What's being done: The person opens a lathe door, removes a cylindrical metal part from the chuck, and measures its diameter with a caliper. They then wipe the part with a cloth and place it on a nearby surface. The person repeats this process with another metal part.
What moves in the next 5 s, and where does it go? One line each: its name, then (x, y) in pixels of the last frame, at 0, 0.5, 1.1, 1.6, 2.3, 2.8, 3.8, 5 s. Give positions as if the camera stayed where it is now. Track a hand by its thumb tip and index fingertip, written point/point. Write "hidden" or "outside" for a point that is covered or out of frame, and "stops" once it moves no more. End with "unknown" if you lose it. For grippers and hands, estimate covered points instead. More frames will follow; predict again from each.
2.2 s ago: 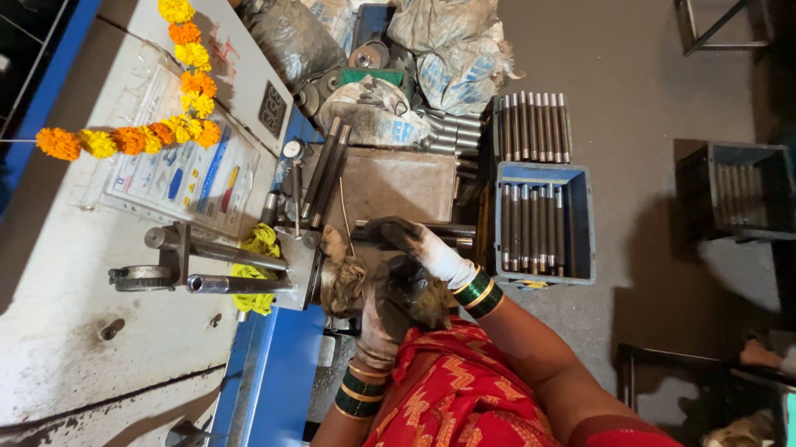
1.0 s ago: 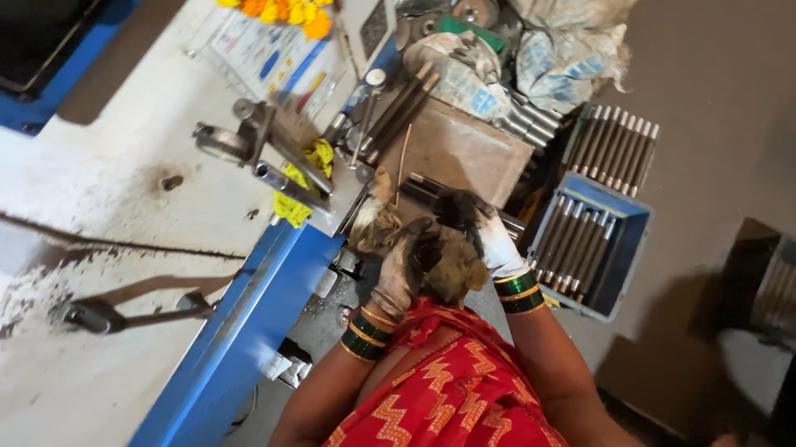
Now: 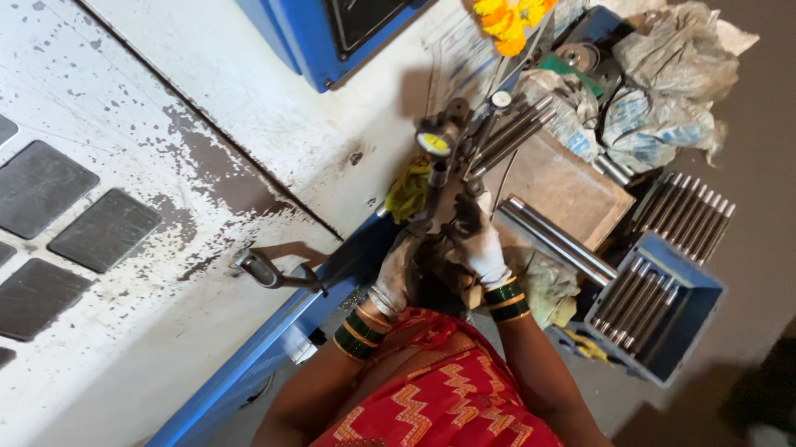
hollow steel tube: (435, 190) (435, 190) (435, 190) (435, 190) hidden hidden (453, 180) (460, 206)
dial bore gauge: (485, 132) (485, 132) (485, 132) (485, 132) (479, 141) (503, 125) (585, 103) (523, 140)
left hand: (417, 243)/(438, 232) (392, 250)/(411, 238) (401, 244)/(418, 238) (379, 242)/(397, 231) (356, 273)/(359, 253) (384, 266)/(384, 228) (438, 180)/(459, 171) (448, 206)/(448, 187)
right hand: (449, 229)/(462, 200) (461, 244)/(459, 226) (489, 234)/(494, 221) (501, 158)/(496, 153) (475, 127)/(473, 136) (490, 131)/(492, 125) (539, 126)/(559, 102) (490, 170)/(501, 146)

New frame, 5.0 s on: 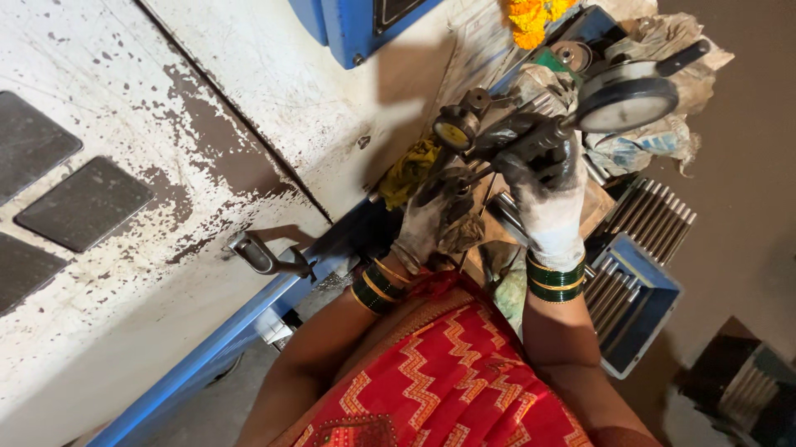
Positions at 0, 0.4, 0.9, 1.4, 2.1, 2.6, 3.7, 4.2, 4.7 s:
hollow steel tube: (458, 195) (455, 196) (453, 192) (447, 187) (442, 184) (448, 183) (411, 202) (406, 221) (411, 218)
dial bore gauge: (547, 134) (546, 142) (550, 134) (535, 134) (535, 128) (542, 126) (587, 111) (495, 130) (482, 127)
left hand: (446, 194)/(446, 175) (450, 191)/(450, 171) (457, 205)/(457, 175) (445, 197)/(462, 178) (450, 196)/(459, 176) (461, 205)/(458, 166) (414, 217)/(408, 187) (416, 236)/(406, 204) (415, 241)/(402, 214)
right hand: (506, 161)/(522, 138) (500, 162)/(514, 131) (499, 158)/(516, 128) (487, 150)/(501, 122) (477, 154)/(496, 124) (482, 154)/(494, 132) (564, 121)/(560, 109) (476, 147)/(473, 136) (467, 126)/(464, 133)

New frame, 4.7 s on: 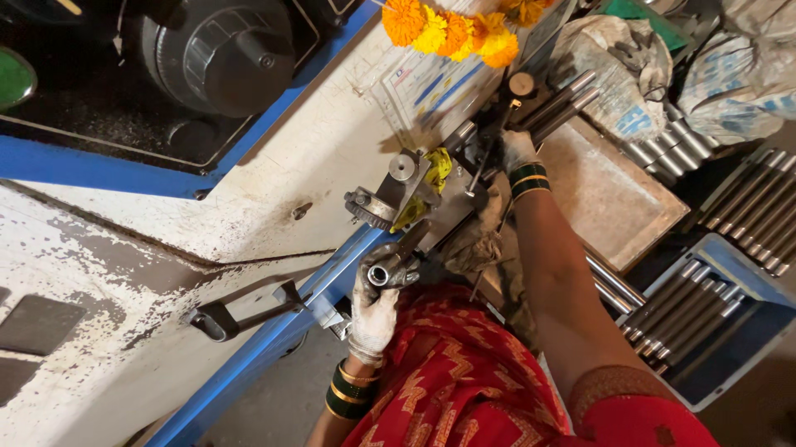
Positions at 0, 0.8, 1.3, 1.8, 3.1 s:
hollow steel tube: (398, 255) (402, 258) (429, 301) (452, 351) (657, 368)
left hand: (398, 282)/(387, 251) (402, 284)/(389, 255) (431, 310)/(430, 285) (431, 398)/(456, 358) (705, 441)/(720, 418)
right hand: (494, 120)/(490, 127) (507, 129)/(513, 127) (467, 288)/(476, 260) (465, 372)/(483, 355) (634, 384)/(623, 394)

